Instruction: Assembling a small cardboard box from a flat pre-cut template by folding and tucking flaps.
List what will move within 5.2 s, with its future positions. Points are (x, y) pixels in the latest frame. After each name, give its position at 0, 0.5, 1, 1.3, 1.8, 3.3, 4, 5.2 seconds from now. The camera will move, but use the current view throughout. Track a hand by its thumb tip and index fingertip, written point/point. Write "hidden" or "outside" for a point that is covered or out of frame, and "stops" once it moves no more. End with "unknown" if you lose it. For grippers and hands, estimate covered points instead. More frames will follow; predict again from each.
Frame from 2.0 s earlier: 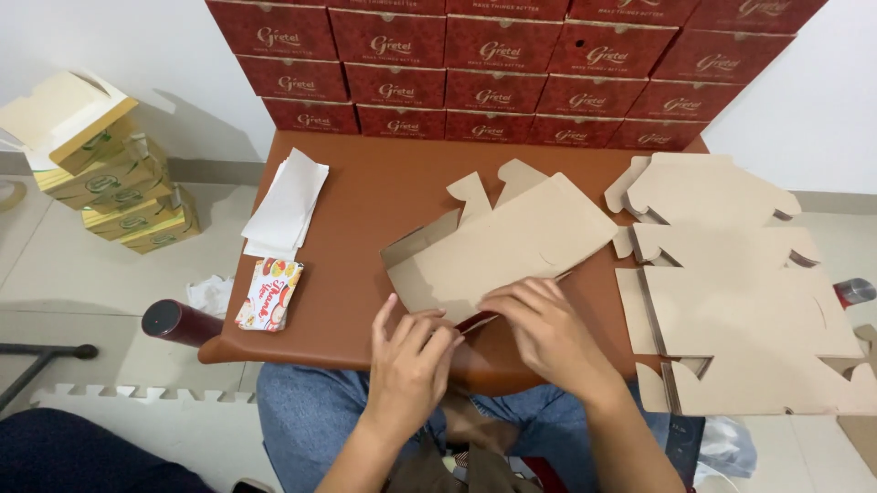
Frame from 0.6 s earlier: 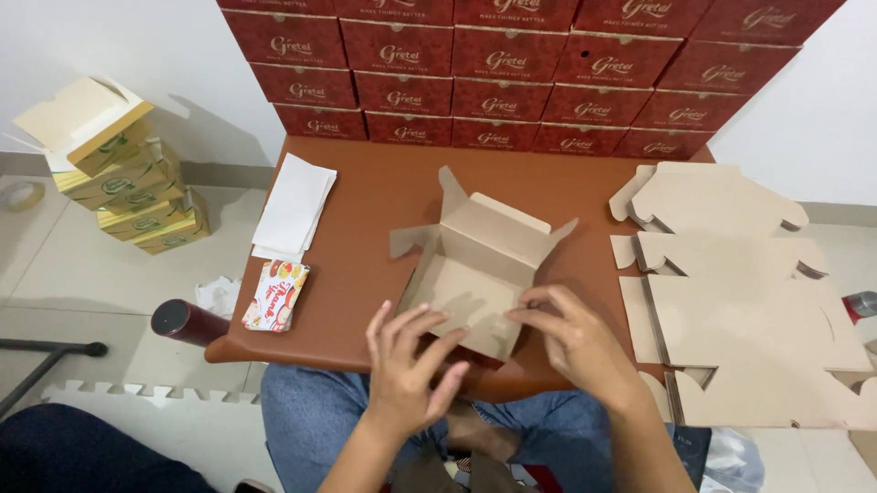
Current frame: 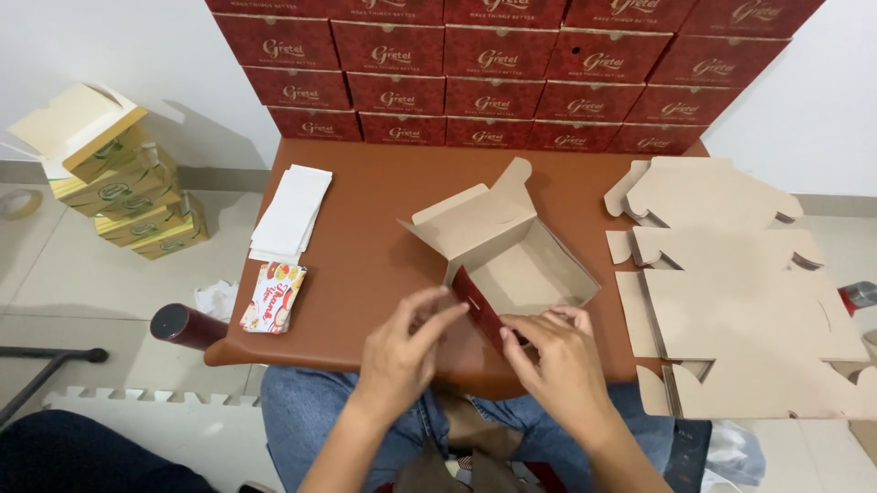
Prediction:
red and brown cardboard box: (510, 267) (511, 269) (510, 266) (507, 270) (501, 264) (488, 265) stops
white paper napkin: (292, 211) (292, 211) (292, 211) (292, 211) (292, 211) (446, 254) (499, 274) (480, 267)
left hand: (428, 332)/(459, 305) (431, 302)/(443, 299) (465, 294)/(465, 290) (447, 297)/(466, 273) (469, 318)/(462, 313) (414, 266)/(395, 235) (470, 247)/(475, 245) (269, 335)/(220, 305)
right hand: (508, 334)/(504, 322) (512, 333)/(506, 323) (507, 335)/(502, 320) (460, 353)/(468, 305) (533, 334)/(523, 306) (515, 269)/(510, 252) (525, 256)/(523, 265) (265, 336)/(263, 311)

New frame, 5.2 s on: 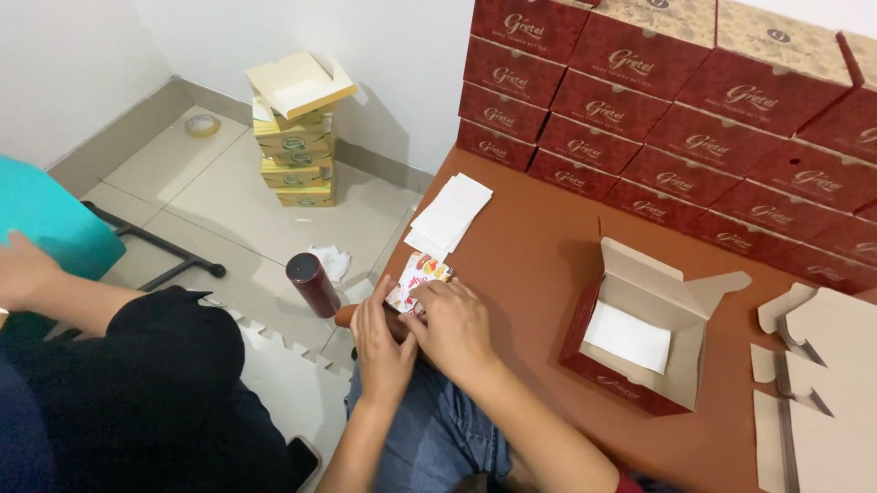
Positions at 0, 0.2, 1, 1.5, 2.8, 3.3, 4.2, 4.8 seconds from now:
red and brown cardboard box: (641, 333) (641, 333) (641, 333) (641, 333) (677, 301) (678, 333) (651, 347) (656, 345)
colorful thank-you card: (417, 281) (417, 283) (533, 470) outside (711, 357) stops
left hand: (411, 321)/(388, 279) (421, 320)/(387, 277) (512, 427)/(519, 400) (603, 444)/(623, 423) (619, 240)/(609, 210) (605, 304)/(605, 284) (568, 334)/(583, 302) (572, 334)/(586, 294)
right hand: (409, 320)/(414, 298) (415, 305)/(416, 300) outside/(544, 484) outside/(645, 473) (762, 301)/(771, 269) (750, 380)/(781, 361) (695, 401)/(726, 372) (706, 397)/(733, 368)

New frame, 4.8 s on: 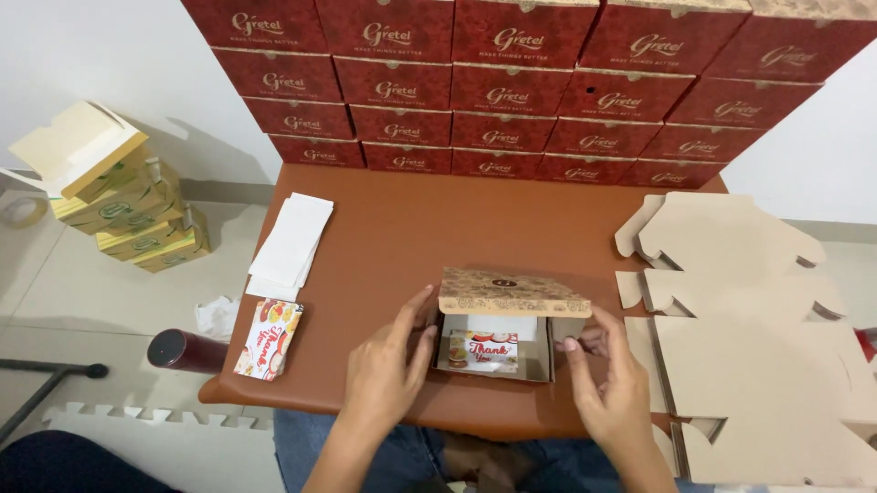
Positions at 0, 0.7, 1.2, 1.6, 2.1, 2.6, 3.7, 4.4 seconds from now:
red and brown cardboard box: (504, 318) (506, 321) (499, 322) (498, 323) (496, 323) (496, 318) (495, 315) (440, 63)
left hand: (426, 334)/(425, 289) (432, 340)/(422, 281) (427, 341)/(424, 281) (424, 341)/(422, 277) (424, 352)/(442, 299) (421, 370)/(435, 326) (442, 364)/(440, 350) (350, 109)/(351, 83)
right hand: (570, 347)/(587, 309) (573, 363)/(588, 307) (564, 364)/(562, 314) (565, 365)/(559, 314) (561, 368)/(557, 319) (577, 368)/(569, 337) (563, 390)/(552, 361) (525, 134)/(528, 104)

